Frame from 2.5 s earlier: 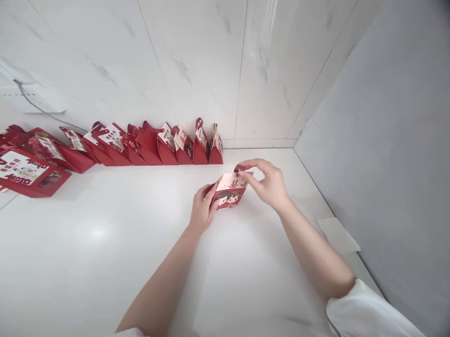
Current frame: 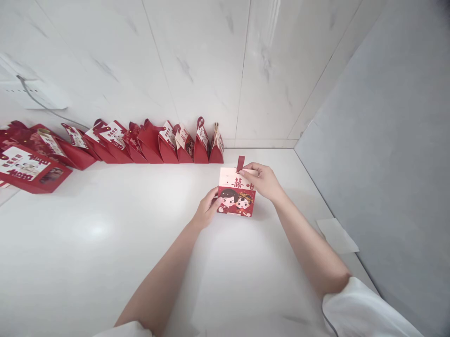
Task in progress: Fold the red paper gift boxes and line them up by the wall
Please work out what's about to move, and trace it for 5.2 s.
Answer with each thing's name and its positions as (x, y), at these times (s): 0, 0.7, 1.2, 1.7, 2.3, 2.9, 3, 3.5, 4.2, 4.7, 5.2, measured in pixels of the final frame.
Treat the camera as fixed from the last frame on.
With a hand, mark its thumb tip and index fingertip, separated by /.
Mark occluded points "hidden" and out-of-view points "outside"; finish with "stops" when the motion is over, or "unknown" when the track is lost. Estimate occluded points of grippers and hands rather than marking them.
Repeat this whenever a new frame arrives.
red gift box with dark red ribbon loop: (236, 192) (218, 180) (218, 181) (218, 179) (219, 178) (218, 171) (218, 172) (216, 180) stops
left hand: (222, 198)/(224, 187) (204, 188)/(207, 181) (203, 188)/(207, 181) unknown
right hand: (241, 172)/(242, 175) (228, 188)/(226, 175) (230, 188)/(225, 173) (230, 183)/(225, 174) (231, 182)/(227, 176) (231, 184)/(231, 169) (230, 187)/(233, 167) (225, 195)/(219, 175) (227, 195)/(220, 178) stops

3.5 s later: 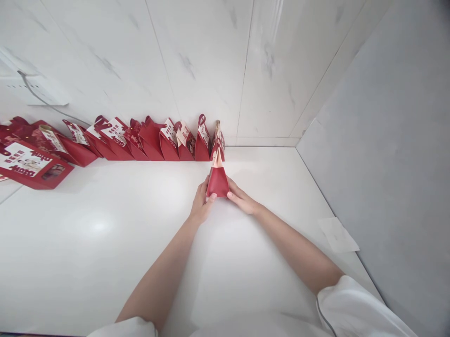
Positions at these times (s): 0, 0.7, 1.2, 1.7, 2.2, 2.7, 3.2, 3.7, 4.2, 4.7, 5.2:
red gift box with dark red ribbon loop: (217, 178) (218, 178) (217, 178) (217, 178) (213, 169) (213, 172) (214, 172) (216, 172) (214, 181) stops
right hand: (226, 192)/(220, 173) (227, 193)/(221, 175) (227, 193)/(221, 176) (227, 193)/(221, 177) (233, 185)/(229, 168) (228, 187)/(225, 176) (229, 186)/(223, 174) (226, 200)/(222, 175) (227, 193)/(220, 182) stops

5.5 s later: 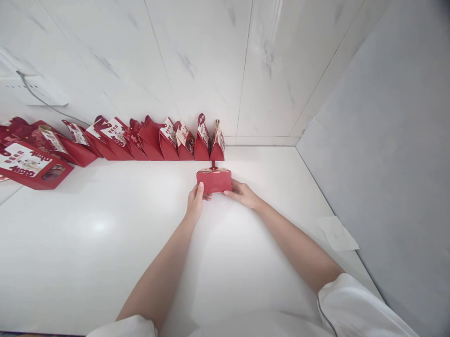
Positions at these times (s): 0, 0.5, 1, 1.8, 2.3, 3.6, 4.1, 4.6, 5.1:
red gift box with dark red ribbon loop: (214, 181) (214, 181) (215, 170) (212, 173) (213, 173) (215, 184) stops
left hand: (201, 183)/(210, 184) (202, 183)/(209, 183) (194, 182)/(199, 176) (193, 181)/(203, 174) (201, 183)/(207, 175) (198, 182)/(208, 181) stops

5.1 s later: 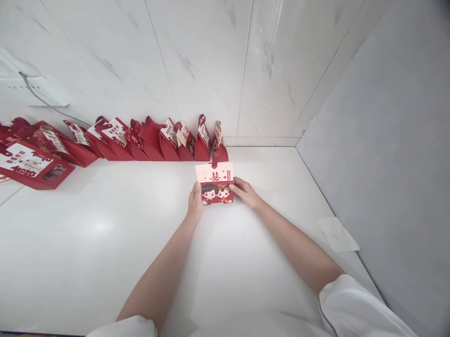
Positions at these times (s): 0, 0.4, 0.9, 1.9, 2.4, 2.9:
red gift box with dark red ribbon loop: (215, 184) (215, 184) (224, 188) (186, 184) hidden hidden
left hand: (198, 183)/(208, 182) (199, 183)/(206, 179) (210, 186)/(207, 176) (220, 201)/(222, 199) (221, 203)/(226, 202) (220, 204)/(226, 203)
right hand: (230, 185)/(226, 186) (230, 185)/(228, 185) (235, 178)/(230, 175) (203, 184)/(201, 181) outside unknown

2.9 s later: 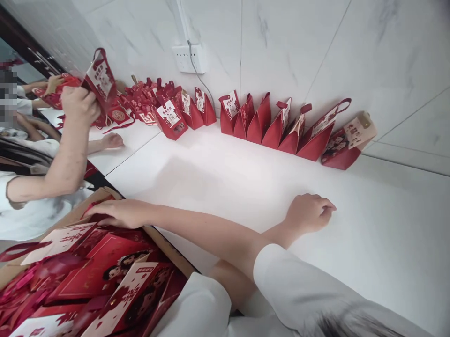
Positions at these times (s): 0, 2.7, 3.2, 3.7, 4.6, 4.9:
red gift box with gold ribbon loop: (347, 143) (347, 143) (347, 143) (347, 143) (340, 193) (340, 193)

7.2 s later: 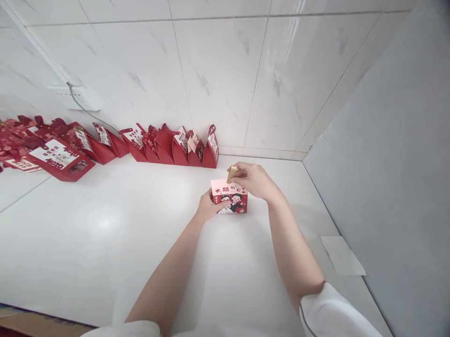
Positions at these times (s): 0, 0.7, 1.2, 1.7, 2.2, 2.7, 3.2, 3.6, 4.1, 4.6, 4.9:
red gift box with gold ribbon loop: (229, 197) (231, 197) (232, 201) (209, 233) (228, 199) (223, 184) (224, 182) stops
left hand: (230, 202)/(223, 190) (232, 203)/(225, 190) (230, 204)/(226, 194) (213, 216)/(222, 217) (221, 193)/(221, 191) (215, 186)/(213, 178) (208, 183)/(215, 182) stops
right hand: (236, 180)/(229, 178) (237, 184)/(236, 187) (236, 186)/(238, 190) (216, 182)/(217, 173) (266, 167)/(269, 172) (234, 191)/(234, 182) (236, 194)/(232, 186) stops

